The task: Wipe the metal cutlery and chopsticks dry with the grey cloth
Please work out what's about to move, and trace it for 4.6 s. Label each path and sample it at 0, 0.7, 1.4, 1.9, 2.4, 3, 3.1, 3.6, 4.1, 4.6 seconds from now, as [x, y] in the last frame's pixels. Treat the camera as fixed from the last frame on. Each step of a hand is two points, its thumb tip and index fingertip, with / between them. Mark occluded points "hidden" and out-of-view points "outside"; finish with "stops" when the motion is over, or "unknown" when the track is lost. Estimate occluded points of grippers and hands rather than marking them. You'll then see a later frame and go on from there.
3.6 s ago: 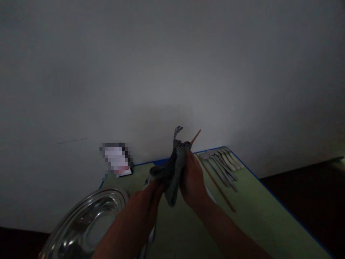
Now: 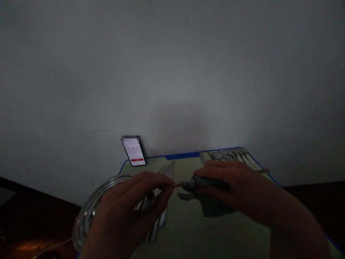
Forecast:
grey cloth: [209, 197] [230, 193] [235, 197] [210, 222] [238, 190] [206, 207] [209, 195] [197, 182] [180, 177] [190, 208]
wooden chopstick: [218, 178] [181, 181] [190, 185] [222, 192] [193, 177] [213, 184] [204, 180] [202, 169] [194, 170] [208, 181]
right hand: [198, 191]/[192, 186] [215, 182]/[209, 181] [215, 184]/[214, 188] [189, 203]/[195, 205] [217, 175]/[218, 180] [188, 192]/[189, 192] [195, 184]/[191, 181] [187, 177]/[187, 173] [182, 176]/[175, 168] [180, 185]/[181, 183]

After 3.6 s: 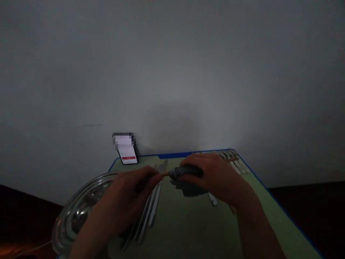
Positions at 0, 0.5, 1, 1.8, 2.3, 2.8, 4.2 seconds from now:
grey cloth: [189, 182] [171, 176] [179, 208] [192, 203] [202, 207] [194, 207] [204, 153]
wooden chopstick: [194, 169] [186, 170] [200, 181] [204, 180] [195, 183] [210, 179] [189, 160]
left hand: [160, 180]/[158, 188] [152, 180]/[153, 187] [152, 180]/[148, 183] [169, 181]/[166, 183] [155, 183]/[161, 179] [166, 179]/[170, 181] [174, 187]/[175, 192]
right hand: [178, 177]/[179, 173] [174, 175]/[168, 167] [171, 184]/[173, 183] [177, 183]/[177, 186] [187, 187]/[183, 188] [182, 185]/[181, 187] [210, 134]/[199, 145]

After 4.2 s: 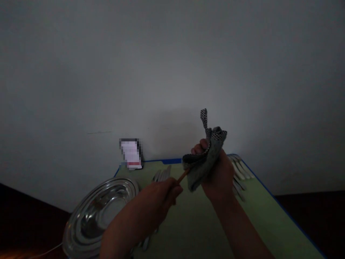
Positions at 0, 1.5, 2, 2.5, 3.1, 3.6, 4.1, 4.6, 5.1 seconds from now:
grey cloth: [206, 158] [225, 161] [225, 161] [226, 160] [215, 160] [215, 151] [187, 163] [173, 158] [190, 151]
wooden chopstick: [193, 165] [203, 165] [201, 166] [199, 166] [199, 165] [191, 160] [186, 161] [171, 147] [170, 149]
right hand: [211, 141]/[201, 151] [242, 134]/[230, 151] unknown

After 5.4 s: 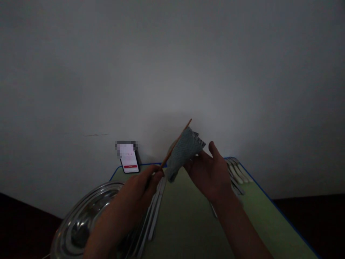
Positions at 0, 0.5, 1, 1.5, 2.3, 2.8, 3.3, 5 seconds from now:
grey cloth: [183, 151] [183, 157] [225, 162] [230, 158] [204, 166] [227, 163] [191, 180] [196, 173]
wooden chopstick: [174, 146] [187, 163] [195, 180] [194, 184] [195, 172] [194, 177] [190, 165] [199, 157]
left hand: [160, 175]/[163, 177] [176, 190]/[176, 193] [173, 213]/[176, 213] [168, 225]/[167, 225] [173, 206]/[168, 218] [168, 202]/[167, 207] [172, 196]/[170, 201] [163, 181]/[166, 179]
right hand: [206, 141]/[192, 140] [194, 146]/[187, 143] [232, 141]/[227, 147] [239, 140]/[231, 151] [216, 144]/[209, 154] [236, 139]/[231, 149] [206, 149]/[194, 166] [198, 149]/[194, 164]

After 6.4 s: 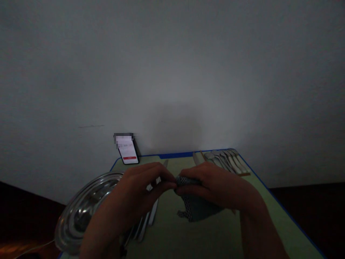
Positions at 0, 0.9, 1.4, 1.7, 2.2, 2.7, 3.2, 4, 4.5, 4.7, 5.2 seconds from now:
grey cloth: [197, 203] [212, 192] [227, 194] [230, 182] [189, 199] [189, 199] [192, 205] [189, 203] [184, 195] [186, 196] [182, 198]
wooden chopstick: [210, 180] [197, 174] [183, 175] [165, 168] [173, 161] [212, 164] [217, 177] [217, 176] [221, 184] stops
left hand: [172, 183]/[172, 187] [160, 176]/[163, 179] [138, 180]/[144, 180] unknown
right hand: [175, 193]/[183, 194] [191, 183]/[195, 185] [205, 183]/[205, 187] [212, 166]/[209, 172] [195, 180]/[193, 178] [219, 174]/[210, 171] [213, 171]/[212, 170] [214, 171]/[212, 161] [190, 204]/[190, 185] [194, 203]/[191, 195] [190, 204]/[188, 196]

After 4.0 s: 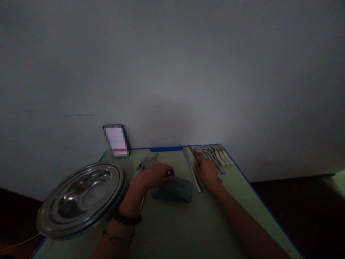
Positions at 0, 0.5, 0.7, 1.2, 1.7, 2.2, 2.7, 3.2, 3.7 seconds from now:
grey cloth: [175, 190] [170, 183] [173, 185] [169, 186] [167, 186] [179, 181] [190, 174] [178, 183] [173, 189]
wooden chopstick: [203, 168] [206, 175] stops
metal table knife: [148, 181] [148, 181] [148, 181] [148, 181] [153, 185] [154, 198] [152, 197] [158, 183] [152, 184]
left hand: [172, 178]/[174, 178] [150, 176]/[162, 168] [155, 188]/[155, 176] [153, 190]/[150, 177] [148, 191]/[154, 179] [155, 203]/[153, 204] [153, 201]/[153, 207] [169, 208]/[162, 189] [159, 194]/[157, 190]
right hand: [200, 163]/[199, 154] [176, 192]/[177, 175] [180, 191]/[178, 184] [177, 193]/[175, 186] [176, 193]/[173, 186] [189, 182]/[187, 176] [191, 186]/[190, 180] [180, 188]/[177, 178] [185, 193]/[182, 187]

